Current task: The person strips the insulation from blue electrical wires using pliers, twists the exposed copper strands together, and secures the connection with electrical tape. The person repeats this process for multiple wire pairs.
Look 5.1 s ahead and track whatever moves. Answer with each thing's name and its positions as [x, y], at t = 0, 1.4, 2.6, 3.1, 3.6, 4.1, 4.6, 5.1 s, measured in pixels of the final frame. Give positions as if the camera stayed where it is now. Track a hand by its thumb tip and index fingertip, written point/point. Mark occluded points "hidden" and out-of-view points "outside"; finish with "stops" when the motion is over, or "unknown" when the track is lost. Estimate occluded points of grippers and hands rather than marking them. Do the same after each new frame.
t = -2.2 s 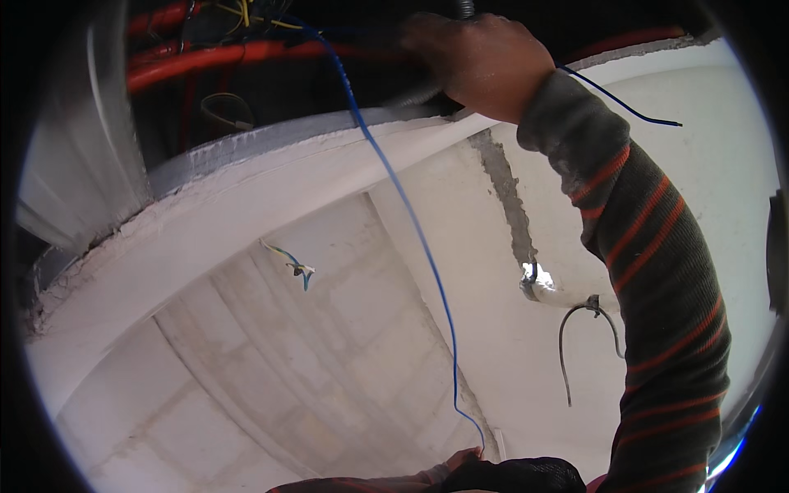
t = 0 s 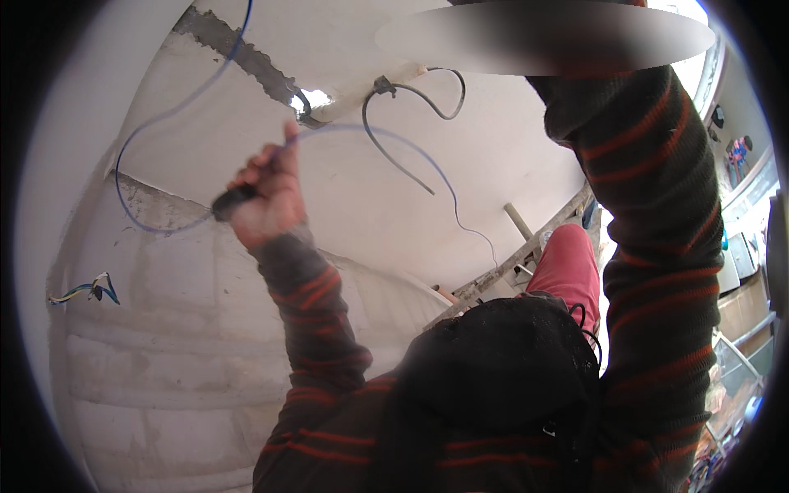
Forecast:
long blue wire: [203, 219] [227, 37] [162, 197] outside [245, 81] [197, 193] [270, 147] [298, 166]
black electrical tape roll: [233, 201] [168, 120] [319, 231] [270, 73] [253, 151] [298, 179] [319, 76] [323, 98]
left hand: [230, 178]/[238, 190] [162, 95]/[172, 93] [308, 218]/[327, 222] [247, 30]/[276, 18] [241, 142]/[244, 133] [286, 168]/[274, 142] [309, 45]/[318, 32] [307, 87]/[313, 77]
right hand: outside outside outside outside outside [360, 4]/outside outside outside

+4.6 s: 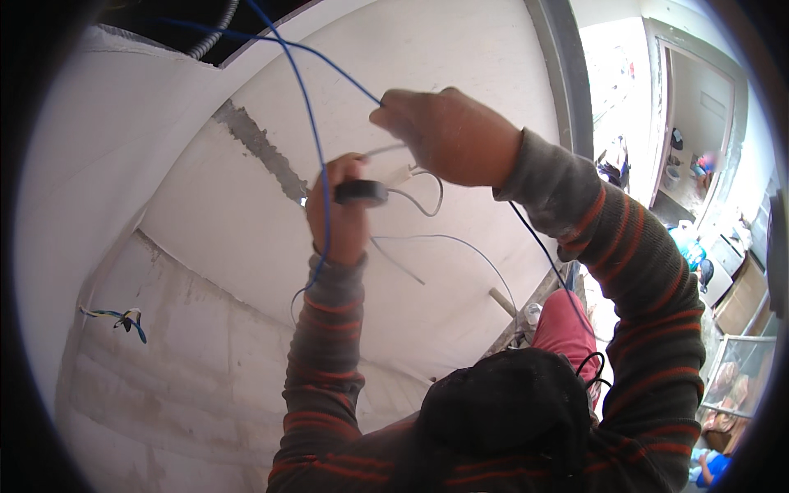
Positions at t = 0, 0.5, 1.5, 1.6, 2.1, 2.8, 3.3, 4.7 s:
long blue wire: [327, 240] [326, 261] [328, 277] [338, 281] [378, 279] [373, 229] [363, 239] [374, 247]
short blue wire: [323, 58] [347, 19] [328, 58] [348, 35] [312, 34] [235, 63] [233, 81] [252, 77]
black electrical tape roll: [360, 192] [346, 207] [419, 259] [421, 261] [411, 160] [421, 93] [383, 106] [374, 160]
left hand: [354, 169]/[358, 159] [334, 197]/[338, 189] [419, 243]/[420, 213] [420, 239]/[435, 222] [385, 123]/[413, 73] [406, 56]/[406, 49] [346, 109]/[378, 68] [365, 134]/[396, 117]
right hand: [407, 140]/[384, 119] [403, 80]/[403, 109] [388, 117]/[397, 163] [411, 93]/[411, 142] [408, 94]/[404, 140] [579, 19]/outside [550, 16]/outside [489, 126]/[469, 111]

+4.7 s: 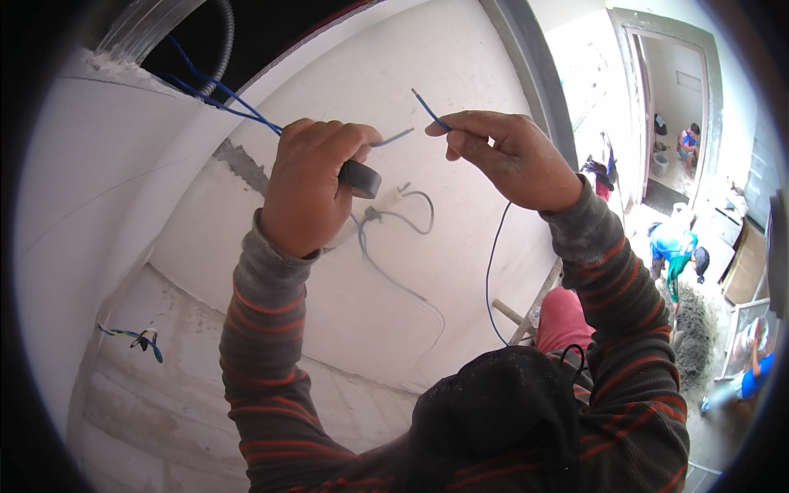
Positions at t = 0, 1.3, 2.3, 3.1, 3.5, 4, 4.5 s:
long blue wire: [366, 253] [439, 272] [315, 190] [335, 209] [370, 193] [355, 192] [381, 227]
short blue wire: [253, 117] [279, 131] [302, 139] [336, 113] [315, 118] [318, 114] [278, 116]
black electrical tape roll: [359, 179] [410, 231] [365, 228] [395, 245] [469, 429] [501, 442] [452, 449]
left hand: [349, 158]/[373, 141] [379, 211]/[410, 183] [356, 192]/[372, 191] [402, 218]/[391, 207] [409, 447]/[368, 411] [493, 379]/[480, 347] [371, 173]/[377, 143]
right hand: [451, 137]/[434, 128] [416, 184]/[424, 212] [414, 201]/[399, 228] [439, 166]/[431, 181] [425, 176]/[423, 195] [428, 171]/[426, 194] [426, 168]/[420, 184]

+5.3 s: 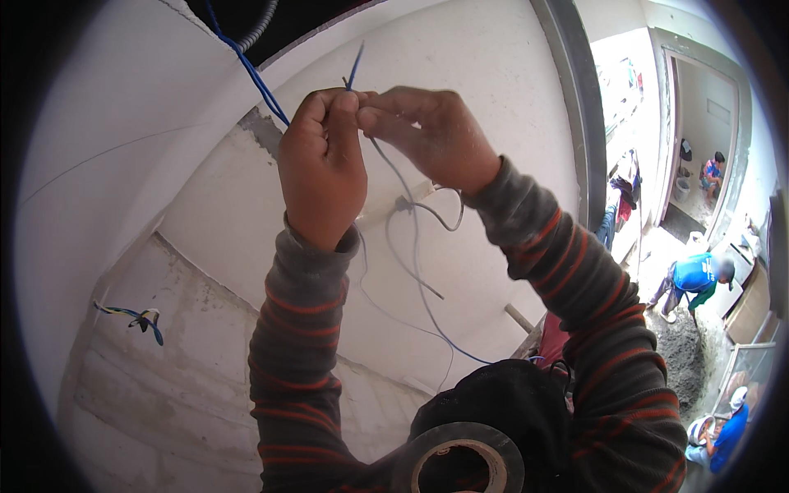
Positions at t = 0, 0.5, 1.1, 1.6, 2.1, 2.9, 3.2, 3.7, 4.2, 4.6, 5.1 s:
long blue wire: [388, 166] [380, 228] [396, 290] [367, 261] [420, 281] [416, 262] [408, 270] [431, 281] [467, 170] [495, 210] [480, 250]
short blue wire: [271, 96] [273, 84] [273, 93] [272, 94] [279, 93] [288, 101] [279, 101] [304, 93] [422, 66] stops
red and blue handled pliers: hidden hidden hidden hidden [470, 63] [454, 188] [474, 186] [539, 201] [509, 240] [530, 289] [575, 312]
left hand: [348, 93]/[362, 101] [338, 88]/[360, 104] [348, 116]/[361, 126] [345, 127]/[358, 130] [365, 137]/[372, 133] [387, 133]/[386, 138] [384, 133]/[384, 137] [435, 136]/[432, 133] [455, 163]/[423, 110] [508, 282]/[505, 272] [519, 274]/[524, 262]
right hand: [361, 121]/[358, 113] [384, 74]/[384, 72] [328, 1]/outside outside [389, 1]/outside [439, 215]/[418, 189] [455, 199]/[442, 197] [504, 205]/[503, 201] [486, 234]/[489, 241] [507, 290]/[504, 292] [576, 298]/[571, 299]

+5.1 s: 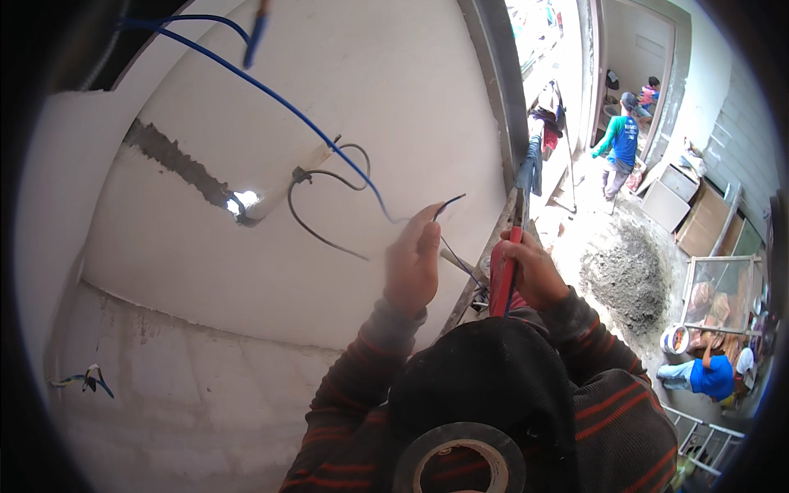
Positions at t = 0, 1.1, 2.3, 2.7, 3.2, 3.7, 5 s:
long blue wire: [382, 207] [375, 234] [379, 195] [374, 221] [374, 142] [394, 163] [353, 207]
red and blue handled pliers: [507, 253] [498, 244] [495, 208] [501, 204] [461, 166] hidden [492, 234]
left hand: [431, 225]/[436, 210] [477, 228]/[480, 230] [429, 192]/[455, 183] [438, 193]/[457, 179] [413, 153]/[435, 171] [470, 148]/[494, 179] [385, 280]/[383, 271]
right hand: [505, 238]/[500, 239] [494, 253]/[499, 230] [486, 219]/[489, 214] [491, 199]/[492, 200] [455, 180]/[466, 174] [476, 184]/[485, 183] [464, 221]/[463, 221]

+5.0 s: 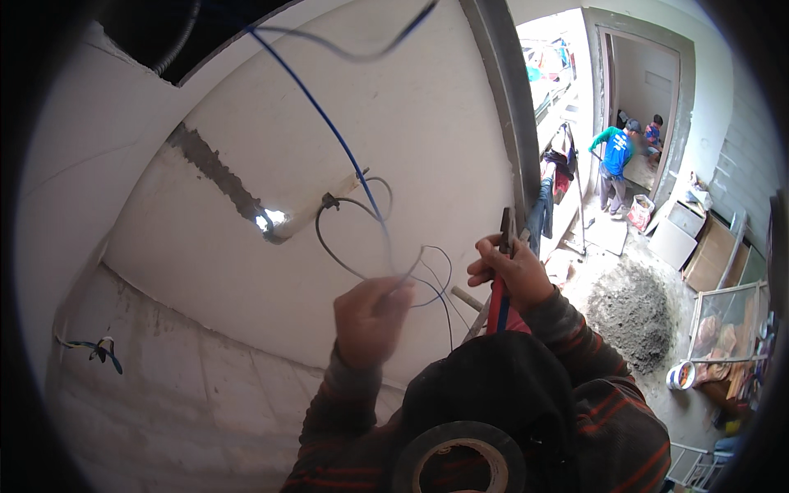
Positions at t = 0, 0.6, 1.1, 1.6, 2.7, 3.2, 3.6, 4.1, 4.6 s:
long blue wire: [385, 228] [346, 234] [389, 192] [383, 200] [373, 224] [380, 223] [372, 220] [359, 215] [359, 220]
short blue wire: [357, 57] [357, 57] [281, 56] [274, 77] [263, 90] [268, 93] [266, 91] [261, 90] [289, 93]
red and blue handled pliers: [503, 261] [510, 266] [601, 194] [458, 126] [427, 123] [427, 125] [419, 135] [411, 131] [393, 101]
left hand: [408, 293]/[407, 286] [311, 107]/[324, 34] [385, 76]/[404, 49] [394, 88]/[399, 74] [370, 114]/[381, 106] [373, 121]/[385, 111] [365, 115]/[380, 108] [363, 121]/[371, 118] [331, 110]/[348, 103]
right hand: [478, 248]/[477, 250] [504, 290]/[486, 285] [588, 215]/[573, 206] [458, 162]/[449, 130] [426, 154]/[422, 100] [419, 143]/[412, 116] [416, 176]/[403, 146] [408, 137]/[403, 116] [386, 119]/[396, 95]

